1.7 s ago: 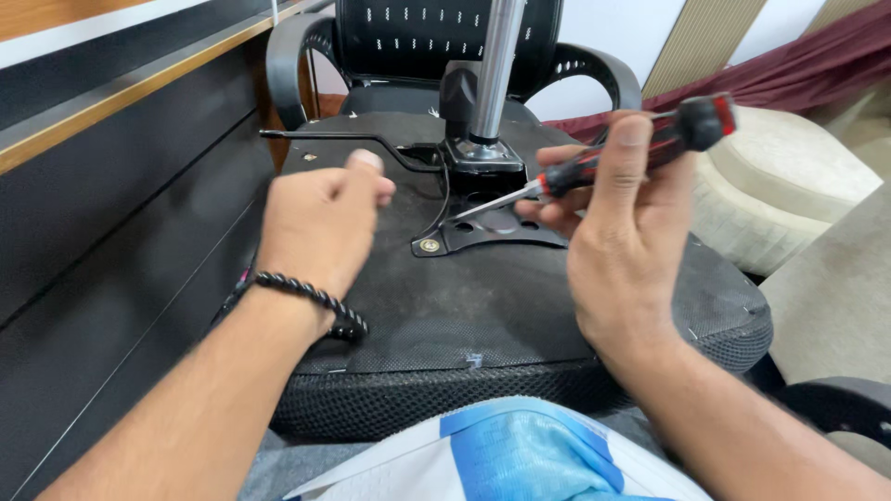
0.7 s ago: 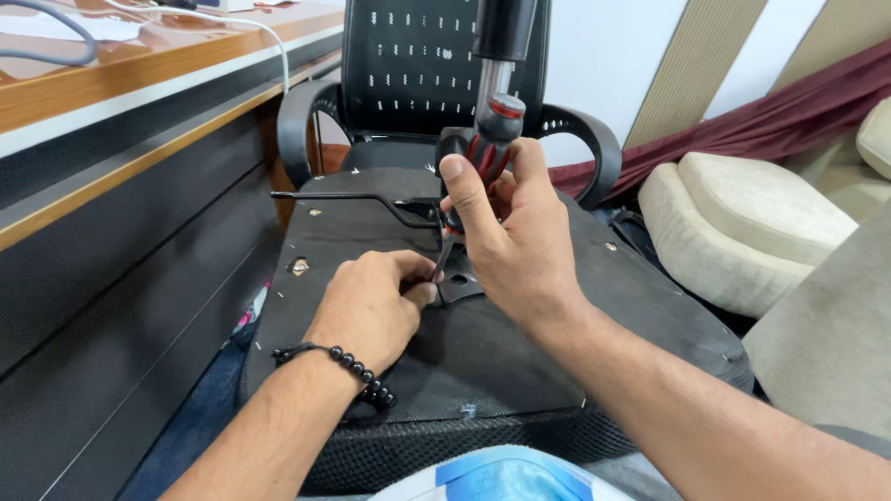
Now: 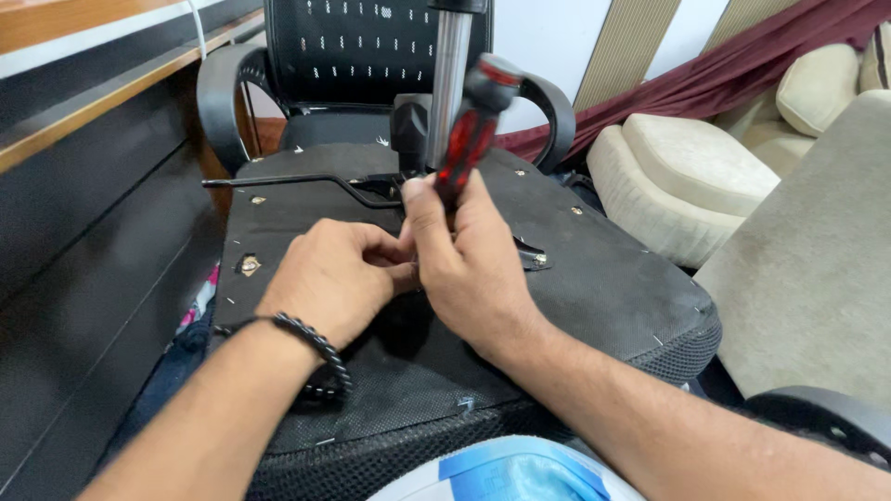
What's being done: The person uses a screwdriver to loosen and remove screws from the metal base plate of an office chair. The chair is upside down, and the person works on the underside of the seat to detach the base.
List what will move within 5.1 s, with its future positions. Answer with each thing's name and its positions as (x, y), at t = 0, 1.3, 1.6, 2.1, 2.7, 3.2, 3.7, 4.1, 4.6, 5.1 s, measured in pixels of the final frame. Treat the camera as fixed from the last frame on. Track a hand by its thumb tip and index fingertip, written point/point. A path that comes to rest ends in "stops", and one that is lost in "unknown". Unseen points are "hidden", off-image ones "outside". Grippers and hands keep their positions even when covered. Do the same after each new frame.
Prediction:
red and black screwdriver: (454, 170) (640, 225) (637, 231) (579, 218) (524, 216) (535, 168) (552, 169) (546, 212) (540, 218) (527, 232)
black office chair seat with metal base: (452, 267) (489, 257) (492, 249) (486, 253) (467, 250) (463, 247) (457, 253) (463, 254) (461, 250) (454, 252)
left hand: (417, 271)/(398, 257) (441, 244)/(442, 240) (444, 244)/(444, 236) (448, 241)/(441, 233) (435, 243)/(424, 249) (433, 241)/(411, 254) (438, 245)/(410, 246) (438, 245)/(416, 242) (425, 241)/(413, 239) (414, 229)/(409, 239)
right hand: (413, 187)/(413, 199) (619, 231)/(638, 243) (614, 240)/(637, 242) (563, 229)/(588, 238) (499, 218)/(510, 205) (515, 169)/(516, 181) (517, 162)/(520, 170) (503, 205)/(515, 196) (504, 220)/(513, 204) (486, 234)/(490, 215)

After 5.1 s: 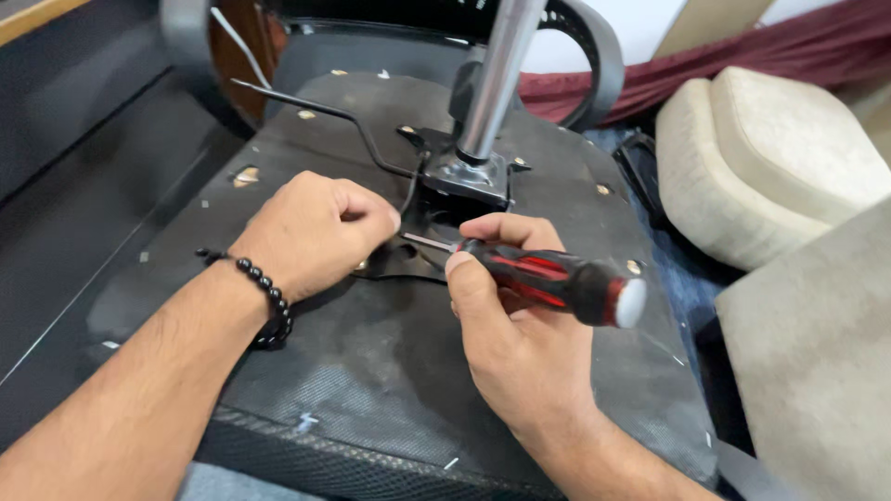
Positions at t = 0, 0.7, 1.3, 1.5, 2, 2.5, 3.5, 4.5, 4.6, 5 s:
red and black screwdriver: (515, 270) (500, 272) (483, 239) (426, 157) (361, 140) (386, 136) (342, 133) (358, 129) stops
left hand: (391, 219)/(388, 225) (364, 277)/(389, 253) (394, 271)/(392, 254) (395, 262)/(388, 256) (396, 257)/(385, 255) (401, 253)/(388, 247) (391, 242)/(386, 238) (378, 256)/(380, 239) (379, 256)/(380, 242) (383, 251)/(379, 238)
right hand: (461, 264)/(474, 235) (446, 265)/(458, 262) (419, 226)/(439, 234) (382, 175)/(420, 163) (369, 10)/(372, 8) (400, 20)/(406, 119) outside/(359, 76) outside/(365, 19) outside/(380, 30) outside/(349, 33)

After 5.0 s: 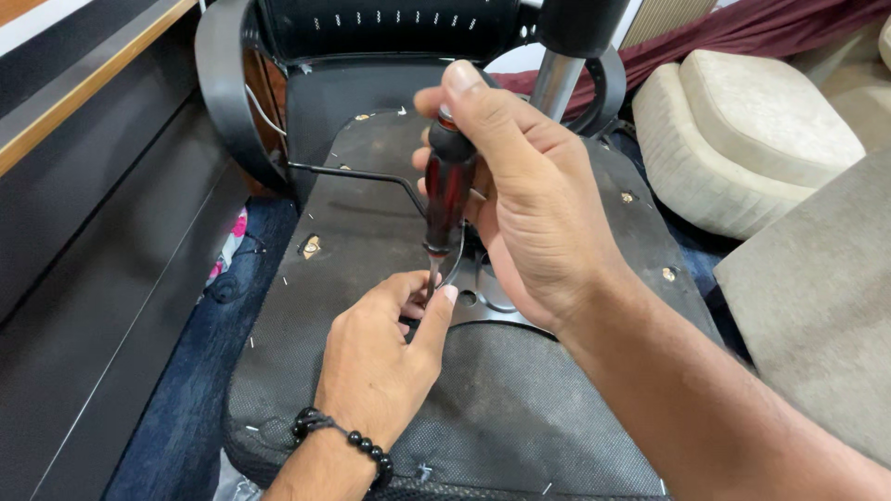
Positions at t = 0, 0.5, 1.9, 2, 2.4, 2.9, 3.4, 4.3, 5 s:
red and black screwdriver: (444, 209) (455, 213) (455, 217) (460, 215) (484, 218) (455, 214) (466, 206) (462, 213) (469, 214)
left hand: (448, 293)/(434, 276) (446, 283)/(438, 279) (462, 273)/(443, 280) stops
right hand: (462, 74)/(427, 109) (473, 52)/(447, 116) (492, 129)/(452, 139) (519, 117)/(471, 119) (524, 112)/(488, 150) (533, 112)/(446, 152) (524, 109)/(459, 140) (456, 143)/(488, 159) (455, 148)/(467, 116)

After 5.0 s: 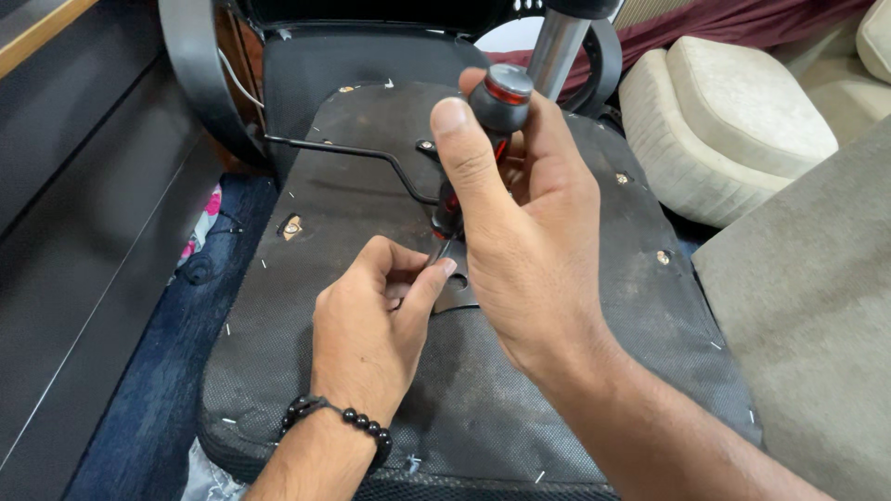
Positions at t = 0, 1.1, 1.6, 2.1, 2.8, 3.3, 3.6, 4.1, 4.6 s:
red and black screwdriver: (462, 192) (450, 189) (480, 192) (463, 175) (438, 198) (446, 185) (446, 184) (413, 180) (461, 186)
left hand: (447, 264)/(421, 271) (444, 267)/(426, 261) (448, 270)/(432, 268) (443, 267)/(431, 256) (441, 265)/(429, 262) (440, 260)/(426, 255) (436, 267)/(428, 262) (433, 259)/(430, 263) (438, 265)/(433, 257)
right hand: (451, 116)/(463, 85) (485, 117)/(469, 98) (577, 72)/(468, 160) (515, 26)/(483, 52) (376, 100)/(448, 113) (465, 42)/(443, 67) (422, 103)/(472, 76) (408, 90)/(404, 82) (439, 67)/(442, 112)

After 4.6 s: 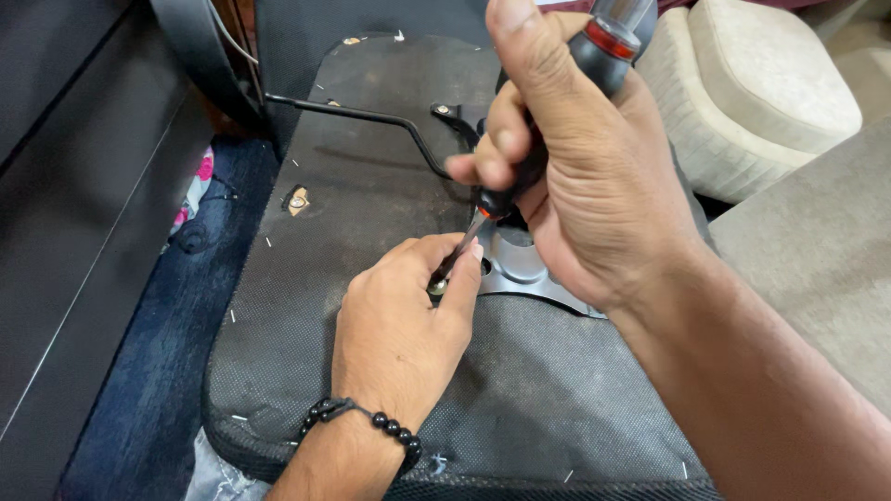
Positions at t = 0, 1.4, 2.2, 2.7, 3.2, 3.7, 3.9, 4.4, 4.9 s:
red and black screwdriver: (522, 164) (499, 166) (513, 172) (485, 173) (515, 185) (513, 173) (513, 174) (524, 177) (529, 173)
brass screw: (437, 288) (429, 285) (434, 282) (437, 281) (434, 277) (430, 272) (431, 278) (439, 279) (451, 273)
left hand: (473, 250)/(463, 240) (467, 245)/(450, 235) (473, 254)/(454, 246) (463, 249)/(449, 241) (463, 262)/(442, 253) (258, 255)/(227, 220) (248, 252)/(217, 210) (259, 255)/(219, 199) (264, 262)/(203, 192)
right hand: (513, 9)/(501, 71) (453, 89)/(483, 59) (483, 102)/(525, 94) (462, 123)/(462, 100) (449, 130)/(461, 168) (477, 90)/(468, 131) (482, 91)/(474, 137) (498, 94)/(487, 144) (592, 50)/(505, 146)

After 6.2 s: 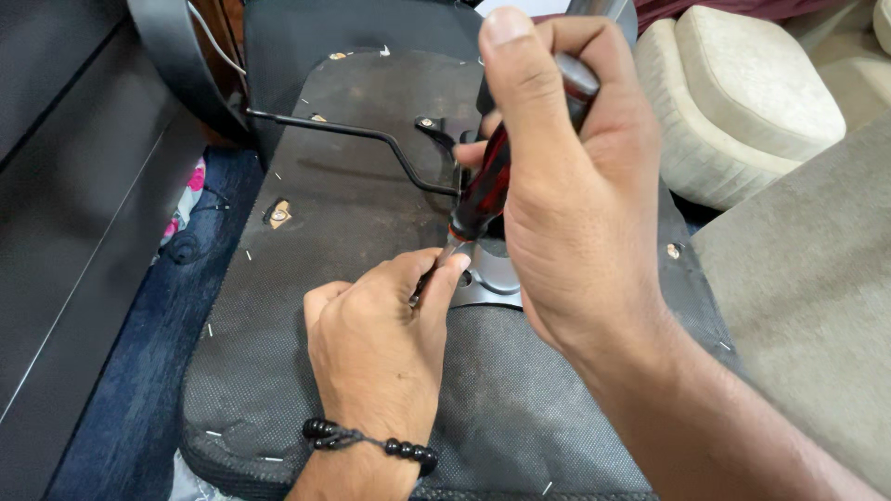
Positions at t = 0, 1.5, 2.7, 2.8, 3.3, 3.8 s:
red and black screwdriver: (487, 188) (480, 173) (499, 188) (501, 185) (470, 159) (450, 154)
left hand: (459, 261)/(443, 265) (467, 243)/(430, 255) (468, 246)/(459, 232) (462, 242)/(461, 229) (469, 238)/(442, 245) (475, 244)/(454, 249)
right hand: (509, 16)/(492, 62) outside/(510, 20) outside/(560, 146) outside/(542, 151) outside/(472, 77) outside/(452, 95)

